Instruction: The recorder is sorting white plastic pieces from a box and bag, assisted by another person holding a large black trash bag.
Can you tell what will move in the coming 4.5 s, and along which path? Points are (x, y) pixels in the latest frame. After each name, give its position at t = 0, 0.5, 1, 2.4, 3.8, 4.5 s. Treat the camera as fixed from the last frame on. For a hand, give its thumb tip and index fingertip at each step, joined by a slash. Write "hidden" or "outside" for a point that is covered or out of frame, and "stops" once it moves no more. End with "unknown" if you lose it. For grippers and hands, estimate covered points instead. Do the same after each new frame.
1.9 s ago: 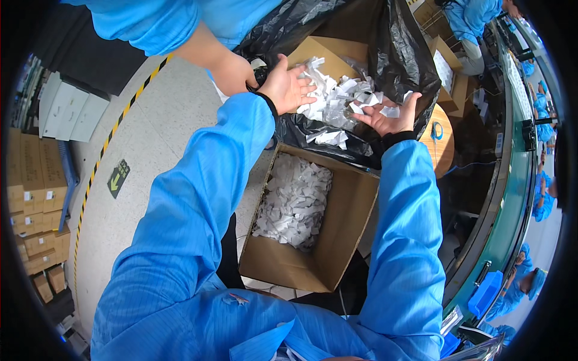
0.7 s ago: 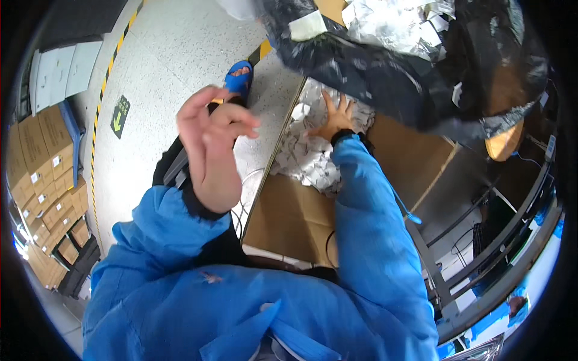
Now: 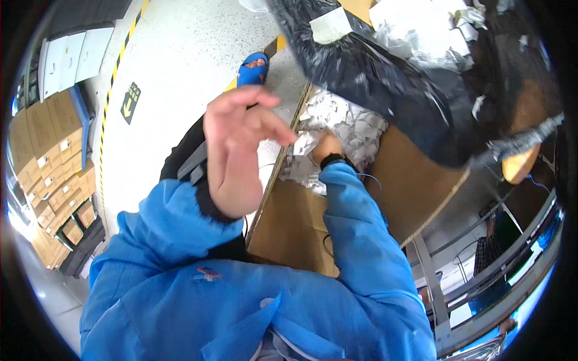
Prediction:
handful of white plastic scraps: (316, 143) (387, 203) (488, 167) (479, 35) (465, 49) hidden
left hand: (223, 137)/(239, 90) (364, 248)/(392, 176) (478, 207)/(481, 158) outside outside (250, 182)/(255, 153)
right hand: (314, 142)/(313, 133) (378, 201)/(388, 183) (445, 168)/(459, 125) (503, 46)/(490, 22) (497, 29)/(482, 24) (325, 191)/(336, 151)

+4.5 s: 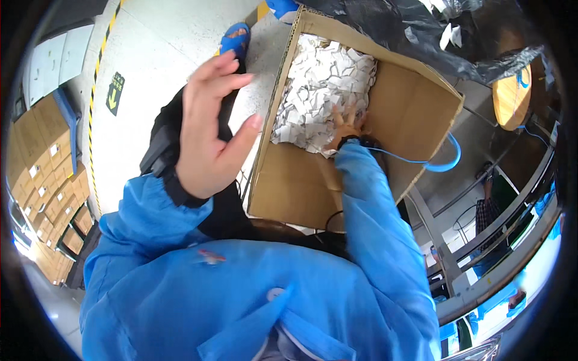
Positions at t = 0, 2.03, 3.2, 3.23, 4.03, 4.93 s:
large black trash bag: (424, 27) (424, 27) (424, 27) (424, 27) outside outside
bunch of white scraps with a long strip: (339, 126) (408, 192) (329, 152) (330, 153) hidden outside
left hand: (245, 115)/(249, 78) (366, 162)/(381, 142) unknown
right hand: (321, 151)/(329, 110) (417, 223)/(424, 180) (336, 167)/(336, 151) (336, 168)/(336, 151) unknown

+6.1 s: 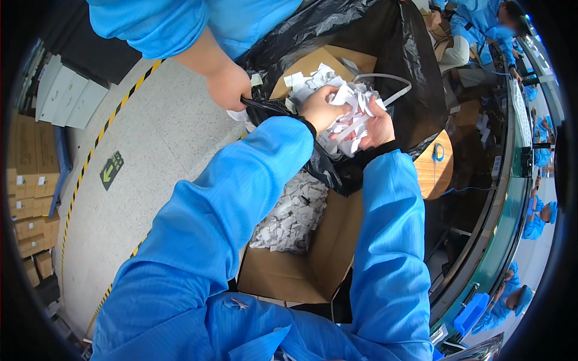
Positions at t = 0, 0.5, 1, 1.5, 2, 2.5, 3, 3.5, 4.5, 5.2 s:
large black trash bag: (352, 90) (340, 88) (341, 112) (335, 124) (331, 121) (340, 126) (358, 172) stops
bunch of white scraps with a long strip: (354, 113) (340, 107) (335, 123) (335, 123) (335, 123) (335, 123) hidden hidden hidden hidden
small clump of white scraps with a dark piece: hidden hidden hidden hidden hidden hidden hidden hidden (305, 209) (297, 219)
left hand: (349, 107)/(339, 92) (301, 130)/(297, 129) (313, 179)/(312, 173) (286, 152)/(273, 145) (297, 122)/(292, 108) (296, 173)/(284, 163) (280, 215)/(288, 207) (265, 202)/(263, 179) (261, 204)/(260, 181) (259, 201)/(260, 177)
right hand: (376, 95)/(350, 94) (353, 99)/(375, 102) (366, 119)/(379, 104) (363, 203)/(376, 190) (373, 211)/(386, 199) (386, 214)/(399, 199) (333, 232)/(337, 235) (305, 205)/(306, 203) (300, 215)/(301, 215) (292, 224)/(297, 223)

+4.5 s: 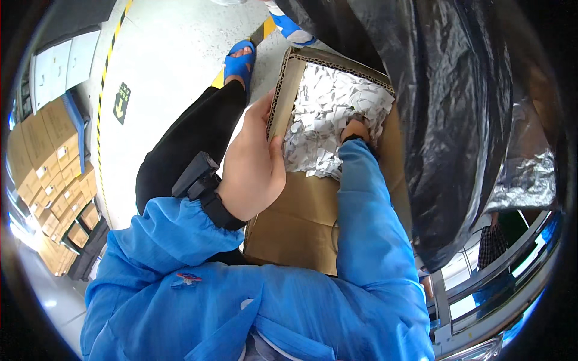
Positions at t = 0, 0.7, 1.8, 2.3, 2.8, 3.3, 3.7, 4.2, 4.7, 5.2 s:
large black trash bag: (461, 113) (461, 113) (461, 113) (461, 113) (461, 113) (461, 113) (423, 1) outside (422, 22) outside
small clump of white scraps with a dark piece: (357, 119) (346, 128) (334, 175) hidden hidden hidden hidden hidden hidden hidden
handful of white plastic scraps: hidden hidden hidden (323, 128) (330, 132) (386, 213) (510, 185) outside hidden outside
left hand: (275, 140)/(272, 98) (272, 136)/(270, 93) (339, 162)/(348, 153) (268, 65)/(287, 55) (277, 59)/(294, 56) (330, 106)/(332, 87) (357, 153)/(375, 101) (370, 142)/(374, 127) (370, 151)/(373, 140) (370, 151)/(374, 143)
right hand: (350, 127)/(352, 126) (339, 135)/(346, 134) (324, 169)/(333, 166) (294, 132)/(322, 97) (334, 127)/(334, 121) (388, 205)/(398, 189) (511, 172)/(511, 140) outside (488, 2)/outside outside

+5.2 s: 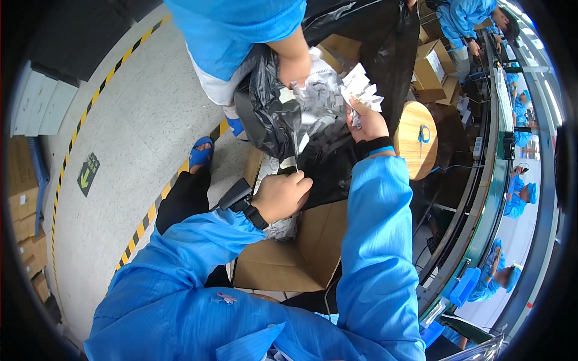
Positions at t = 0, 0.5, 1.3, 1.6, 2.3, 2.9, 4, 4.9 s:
large black trash bag: (330, 104) (330, 107) (320, 126) (319, 173) (307, 166) (319, 157) (326, 96) (328, 101)
handful of white plastic scraps: hidden hidden hidden hidden hidden (298, 222) (362, 84) hidden
left hand: (305, 190)/(306, 185) (307, 190)/(307, 185) (303, 180)/(304, 178) (299, 176)/(303, 173) (286, 202)/(286, 195) (287, 174)/(286, 172) (301, 177)/(296, 179) (301, 177)/(297, 179)
right hand: (353, 96)/(350, 95) (360, 96)/(350, 91) (382, 88)/(367, 91) (364, 150)/(372, 152) (273, 228)/(281, 218) (303, 221)/(305, 217) (395, 70)/(361, 62) (382, 126)/(382, 116)

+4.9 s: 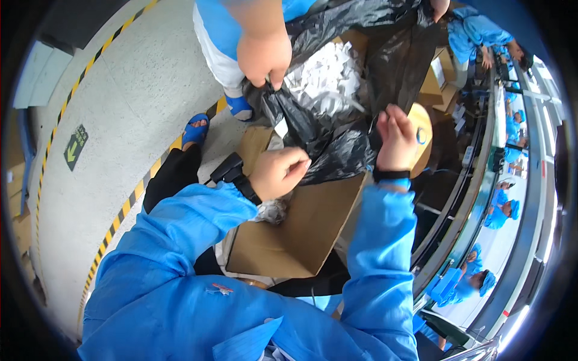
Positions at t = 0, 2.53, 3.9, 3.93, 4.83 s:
large black trash bag: (343, 90) (347, 86) (335, 78) (332, 77) (346, 82)
handful of white plastic scraps: hidden (370, 75) (385, 77) (382, 77) hidden
left hand: (308, 163)/(305, 164) (300, 144)/(297, 146) (306, 150)/(302, 149) stops
right hand: (391, 123)/(392, 113) (365, 79)/(363, 72) (427, 50)/(414, 49) (427, 44)/(412, 47) (382, 62)/(388, 64)

